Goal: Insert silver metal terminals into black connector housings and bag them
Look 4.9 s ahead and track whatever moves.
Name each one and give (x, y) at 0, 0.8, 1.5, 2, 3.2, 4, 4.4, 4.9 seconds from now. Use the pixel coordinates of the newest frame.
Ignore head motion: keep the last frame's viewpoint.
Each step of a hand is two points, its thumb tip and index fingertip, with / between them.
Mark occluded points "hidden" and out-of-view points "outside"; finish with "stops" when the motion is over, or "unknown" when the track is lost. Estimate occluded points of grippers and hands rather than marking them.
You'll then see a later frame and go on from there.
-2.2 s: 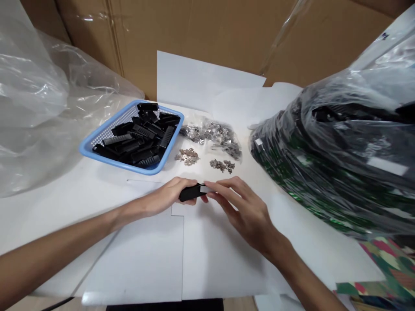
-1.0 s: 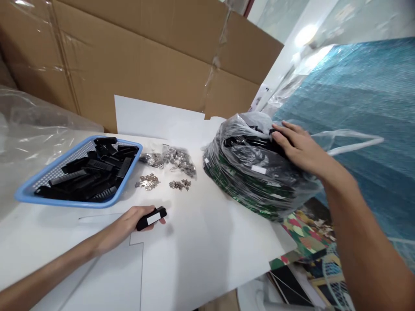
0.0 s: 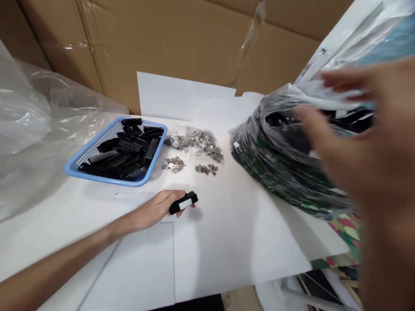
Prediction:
black connector housing: (184, 203) (181, 199) (182, 190) (178, 188) (176, 192) (179, 195) stops
white rectangular label: (185, 204) (182, 200) (183, 194) hidden hidden hidden hidden hidden
small silver metal terminal: hidden (206, 169) (202, 170) (197, 180) (186, 184) stops
left hand: (185, 189)/(192, 211) (183, 184)/(195, 207) (185, 183)/(190, 195) (187, 185)/(176, 184) (187, 194)/(181, 194) (187, 198)/(180, 196) stops

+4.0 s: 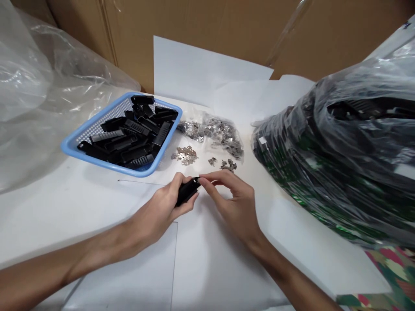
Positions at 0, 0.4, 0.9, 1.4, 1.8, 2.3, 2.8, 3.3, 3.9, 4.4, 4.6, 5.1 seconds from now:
black connector housing: (187, 191) (187, 191) (188, 191) (186, 191) (188, 190) (189, 192) (181, 183) (178, 184) (189, 208) (183, 196) (177, 189) (176, 186)
small silver metal terminal: hidden hidden hidden hidden hidden hidden hidden hidden (186, 162) (193, 172) (192, 168) (197, 169)
left hand: (196, 196)/(188, 192) (197, 196)/(186, 193) (198, 196)/(186, 193) (197, 194)/(187, 192) (192, 196)/(202, 183) (193, 200)/(204, 189) (191, 182)/(195, 181) (189, 182)/(194, 183) (198, 228)/(201, 195) (195, 211)/(197, 184) (194, 200)/(191, 188) (193, 188)/(185, 185)
right hand: (204, 180)/(200, 178) (206, 180)/(205, 186) (205, 179)/(205, 188) (199, 180)/(196, 179) (200, 189)/(196, 175) (201, 194)/(198, 171) (196, 188)/(194, 172) (200, 185)/(189, 171) (191, 180)/(181, 169) (197, 175)/(189, 173) (194, 180)/(188, 171) (197, 177)/(189, 171)

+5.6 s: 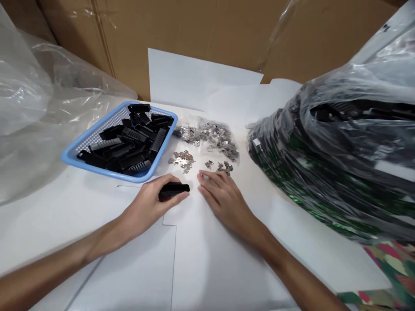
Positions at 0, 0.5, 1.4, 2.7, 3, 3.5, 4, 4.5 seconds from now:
black connector housing: (174, 190) (176, 192) (182, 200) (183, 200) (185, 204) (187, 204) (184, 202) (185, 202)
small silver metal terminal: (201, 176) (203, 183) (194, 190) (196, 190) (196, 194) (199, 196) (196, 195) hidden
left hand: (190, 192)/(183, 189) (190, 195)/(186, 190) (188, 204)/(189, 197) (184, 203)/(196, 186) (179, 205)/(196, 192) (182, 206)/(198, 195) (184, 208)/(195, 194) (186, 208)/(198, 195)
right hand: (201, 187)/(194, 179) (206, 184)/(203, 182) (200, 193)/(197, 195) (197, 191)/(194, 179) (195, 194)/(195, 197) (198, 195)/(197, 198) (196, 194)/(196, 199) (198, 197)/(195, 198)

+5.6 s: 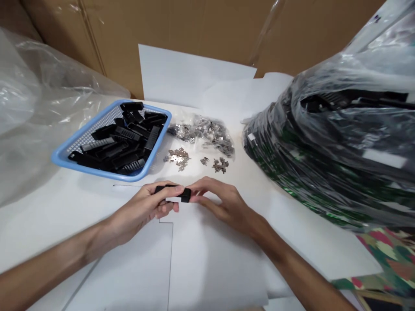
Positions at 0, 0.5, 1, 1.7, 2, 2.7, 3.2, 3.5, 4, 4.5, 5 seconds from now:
black connector housing: (132, 106) (121, 106) (128, 93) (185, 174) (191, 184) (180, 185) (180, 184) (180, 185) (182, 185) (186, 181) (180, 177)
white rectangular label: hidden hidden hidden (173, 225) (164, 236) (185, 188) (187, 188) (186, 186) (186, 185) (187, 185) (180, 180)
small silver metal terminal: hidden hidden hidden hidden hidden hidden hidden hidden hidden (205, 159) (201, 172)
left hand: (188, 189)/(183, 197) (128, 107)/(129, 105) (127, 93)/(126, 99) (192, 170)/(185, 183) (195, 177)/(192, 195) (189, 173)/(185, 188) (186, 172)/(183, 189) (185, 175)/(186, 189) (182, 175)/(186, 188) (188, 170)/(182, 185) (186, 163)/(190, 184)

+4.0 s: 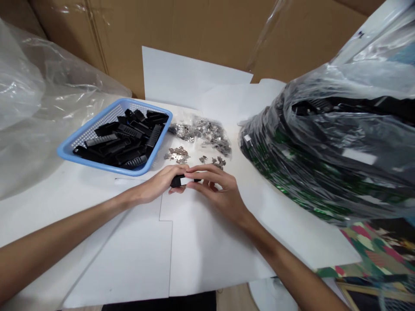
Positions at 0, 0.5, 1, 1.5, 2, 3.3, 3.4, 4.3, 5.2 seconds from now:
black connector housing: (182, 181) (187, 176) (183, 172) (187, 176) (184, 179) (184, 182) (183, 182) (184, 181) (186, 179)
small silver metal terminal: hidden (204, 157) (201, 168) (200, 168) (196, 170) (196, 172) (195, 172) (195, 173) hidden
left hand: (183, 171)/(186, 184) (189, 166)/(183, 180) (188, 160)/(190, 179) (197, 182)/(193, 174) (190, 184)/(192, 171) (190, 186)/(191, 173) (190, 187)/(191, 174) (191, 186)/(191, 175) (191, 184)/(199, 174)
right hand: (190, 185)/(184, 177) (206, 155)/(203, 154) (203, 169)/(198, 162) (203, 168)/(200, 166) (201, 172)/(193, 168) (202, 174)/(196, 171) (202, 175)/(195, 172) (198, 175)/(197, 171) (196, 179)/(196, 156)

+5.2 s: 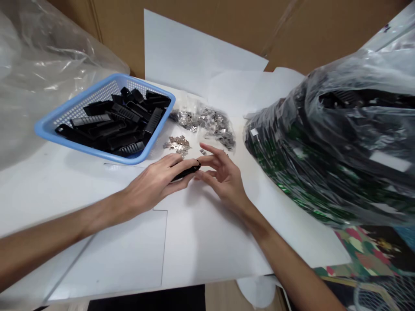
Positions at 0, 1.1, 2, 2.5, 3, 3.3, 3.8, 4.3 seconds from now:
black connector housing: (185, 172) (178, 163) (186, 207) (186, 189) (178, 172) (180, 176) (177, 171) (180, 174)
small silver metal terminal: hidden hidden hidden (178, 155) (197, 167) (193, 167) (189, 164) hidden
left hand: (190, 177)/(200, 166) (192, 159)/(192, 168) (199, 217)/(198, 191) (196, 203)/(200, 191) (183, 178)/(187, 166) (184, 180)/(186, 173) (184, 176)/(184, 165) (186, 178)/(194, 168)
right hand: (197, 172)/(198, 146) (196, 170)/(190, 157) (182, 163)/(175, 147) (182, 164)/(173, 158) (197, 163)/(197, 161) (194, 165)/(196, 168) (196, 165)/(188, 155) (192, 173)/(188, 160)

